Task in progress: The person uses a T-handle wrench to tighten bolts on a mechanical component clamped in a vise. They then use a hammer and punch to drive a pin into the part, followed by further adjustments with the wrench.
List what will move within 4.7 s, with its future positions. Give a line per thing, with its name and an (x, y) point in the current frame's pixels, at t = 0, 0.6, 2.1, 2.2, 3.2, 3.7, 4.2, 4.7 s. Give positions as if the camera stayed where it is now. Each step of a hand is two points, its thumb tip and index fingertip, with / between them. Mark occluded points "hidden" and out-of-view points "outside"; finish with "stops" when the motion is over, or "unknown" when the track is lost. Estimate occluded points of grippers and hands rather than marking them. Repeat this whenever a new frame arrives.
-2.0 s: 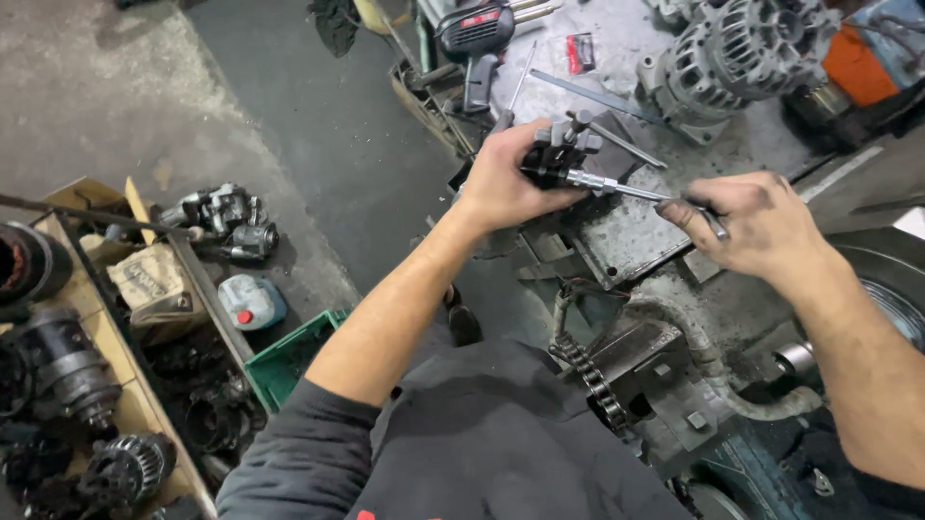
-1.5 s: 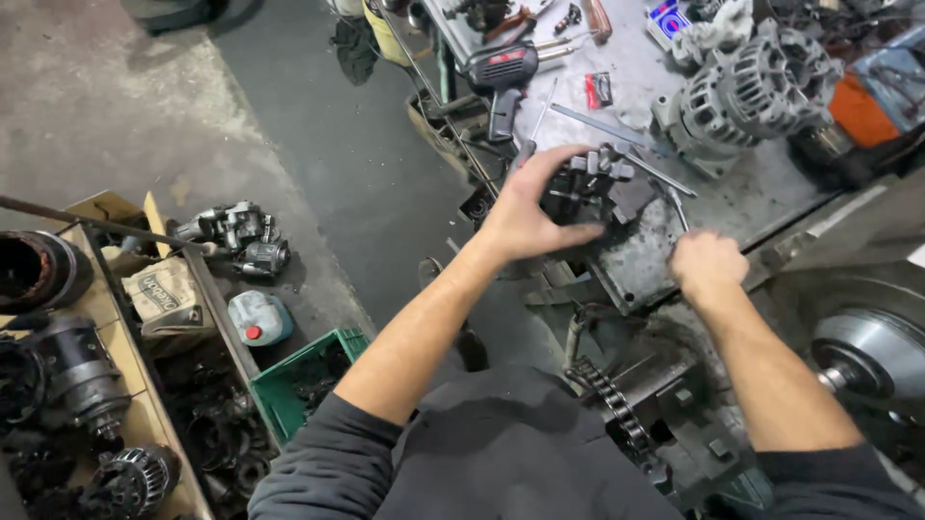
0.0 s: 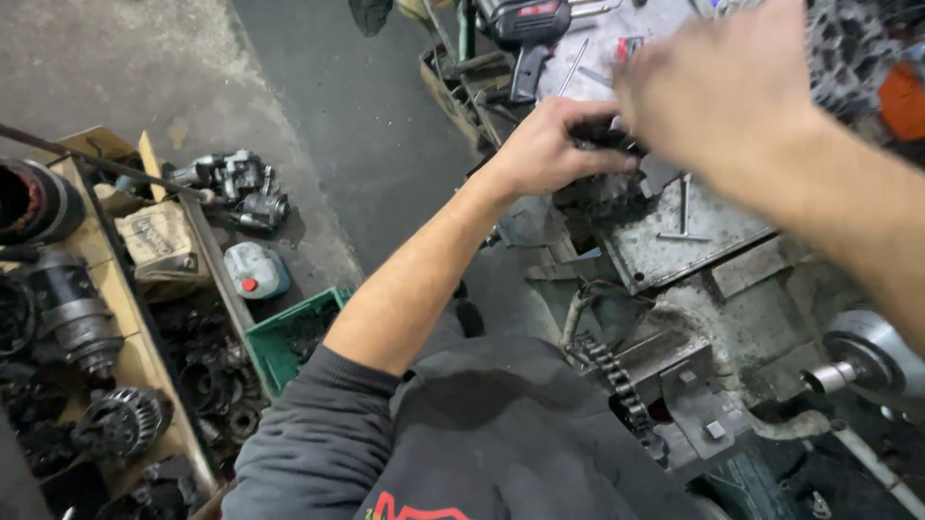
T-handle socket wrench: (684, 209) (684, 209) (684, 209) (684, 209) (701, 220) (719, 213) (708, 214) (721, 216)
bearing puller with sliding handle: (607, 133) (624, 129) (646, 140) (639, 138) (645, 141) (656, 134) (648, 146) (658, 150)
left hand: (628, 170)/(640, 126) (631, 169)/(643, 112) (636, 178)/(651, 126) (630, 175)/(648, 126) (628, 139)/(642, 134) (676, 159)/(678, 123) (666, 186)/(664, 135) (662, 167)/(672, 130)
right hand: (629, 90)/(674, 86) (669, 139)/(727, 156) (729, 165)/(756, 155) (687, 213)/(704, 207) (717, 248)/(726, 229) (722, 250)/(743, 218) (731, 227)/(724, 221) (737, 225)/(733, 218)

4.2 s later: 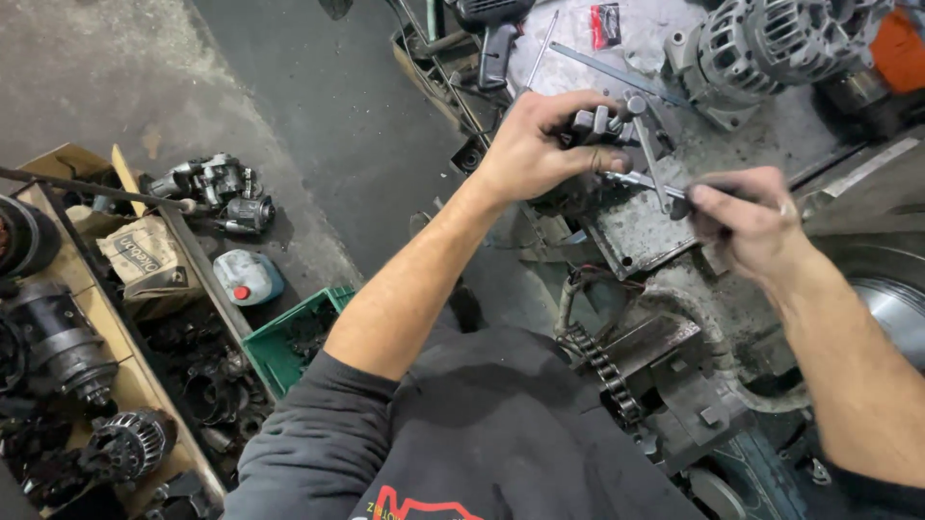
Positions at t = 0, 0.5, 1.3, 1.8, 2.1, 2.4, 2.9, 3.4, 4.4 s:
T-handle socket wrench: (671, 191) (683, 192) (703, 150) (696, 162) (696, 157) (695, 164) (703, 160) (710, 157) (667, 176)
left hand: (621, 166)/(616, 111) (609, 148)/(621, 107) (611, 180)/(608, 129) (611, 174)/(608, 124) (613, 174)/(609, 126) (609, 178)/(605, 125) (609, 175)/(605, 125) (614, 176)/(613, 120) (607, 188)/(619, 102)
right hand: (697, 202)/(690, 195) (701, 200)/(698, 193) (799, 137)/(780, 119) (764, 163)/(776, 140) (734, 204)/(760, 140) (743, 209)/(741, 157) (745, 182)/(740, 164) (760, 145)/(753, 191) (714, 161)/(746, 130)

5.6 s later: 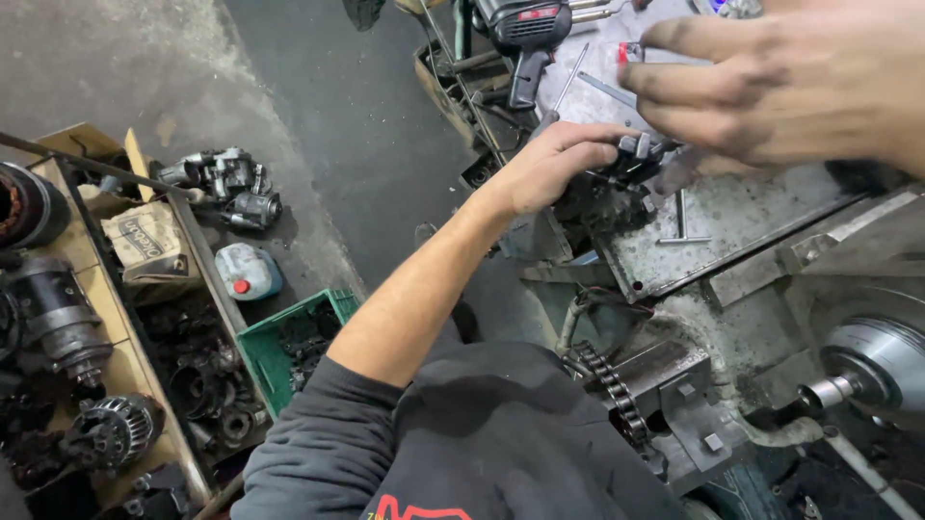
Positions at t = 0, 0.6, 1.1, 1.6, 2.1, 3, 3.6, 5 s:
bearing puller with sliding handle: (642, 150) (649, 146) (634, 140) (656, 141) (654, 138) (653, 144) (645, 140) (677, 136)
left hand: (607, 155)/(639, 137) (608, 148)/(636, 130) (601, 140)/(635, 128) (610, 141)/(646, 129) (603, 142)/(642, 129) (612, 161)/(646, 133) (610, 152)/(637, 124) (643, 158)/(672, 125)
right hand: (709, 156)/(639, 85) (681, 132)/(674, 120) (710, 150)/(659, 117) (720, 151)/(667, 89) (719, 136)/(707, 93) (646, 113)/(709, 86) (654, 142)/(737, 133) (799, 139)/(700, 113)

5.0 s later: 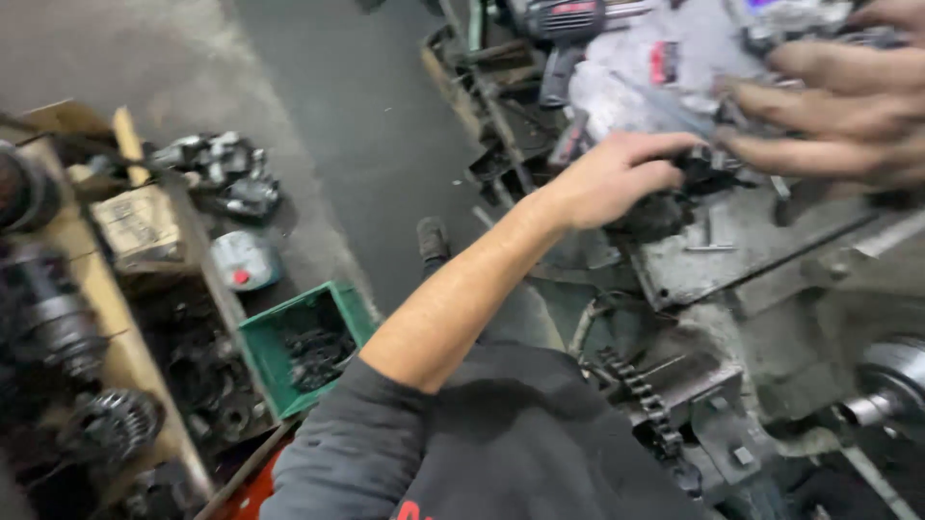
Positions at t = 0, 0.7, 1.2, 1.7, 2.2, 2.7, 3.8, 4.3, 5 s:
bearing puller with sliding handle: (708, 159) (708, 162) (700, 173) (720, 175) (693, 181) (686, 187) (696, 141) (718, 149) (720, 168)
left hand: (673, 180)/(703, 147) (673, 188)/(697, 157) (681, 226)/(698, 166) (740, 228)/(743, 167) (758, 221)/(748, 165) (724, 222)/(730, 182) (712, 191)/(709, 127) (706, 195)/(720, 132) (696, 208)/(719, 158)
right hand: (836, 168)/(735, 138) (779, 178)/(782, 109) (733, 159)/(757, 158) (758, 214)/(779, 179) (765, 201)/(792, 188) (744, 244)/(756, 223) unknown

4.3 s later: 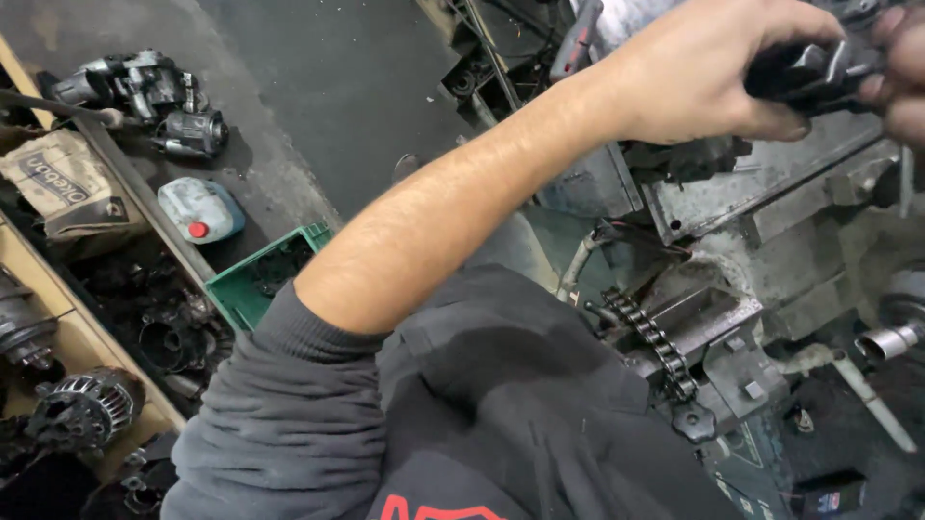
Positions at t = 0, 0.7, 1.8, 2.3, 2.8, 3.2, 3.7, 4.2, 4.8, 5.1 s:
T-handle socket wrench: (755, 172) (755, 172) (755, 172) (755, 172) (755, 172) (776, 183) (742, 267) (796, 231) (771, 241) (747, 226)
bearing puller with sliding handle: (824, 72) (811, 96) (855, 163) (819, 157) (923, 172) outside (896, 168) (857, 169) (880, 178) (871, 180)
left hand: (796, 137)/(836, 46) (783, 157)/(829, 87) (743, 209)/(864, 161) (726, 207)/(822, 158) (781, 177)/outside (853, 202)/outside (844, 238)/outside (802, 226)/(915, 154) (818, 238)/outside (820, 242)/(923, 167)

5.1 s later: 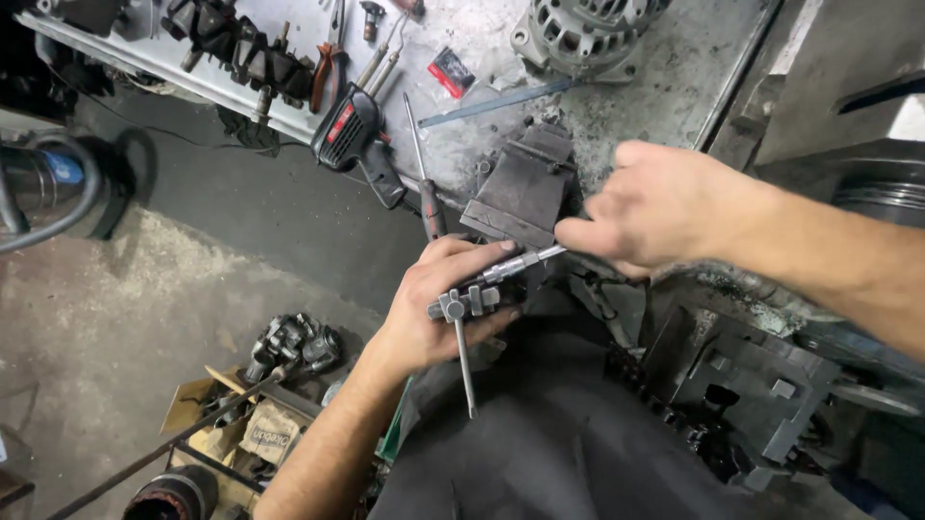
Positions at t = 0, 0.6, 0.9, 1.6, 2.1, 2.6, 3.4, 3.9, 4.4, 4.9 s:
T-handle socket wrench: (549, 253) (575, 300) (584, 293) (562, 285) (548, 290) (540, 304) (622, 270) (597, 273) (581, 273) (581, 315)
bearing puller with sliding handle: (464, 302) (465, 306) (468, 308) (473, 316) (469, 318) (479, 304) (466, 309) (475, 322) (476, 313) (459, 322)
left hand: (510, 314)/(505, 245) (503, 330)/(503, 254) (503, 329)/(504, 261) (509, 330)/(507, 297) (500, 361)/(503, 296) (524, 255)/(550, 261) (514, 282)/(525, 316) (519, 305)/(512, 306) (515, 267)/(529, 293) (466, 336)/(477, 293)
right hand: (616, 269)/(597, 242) (597, 306)/(598, 282) (598, 290)/(594, 303) (591, 268)/(569, 270) (601, 295)/(566, 257) (598, 324)/(553, 279) (670, 241)/(704, 227) (656, 296)/(650, 279) (681, 250)/(652, 250) (618, 331)/(603, 300)

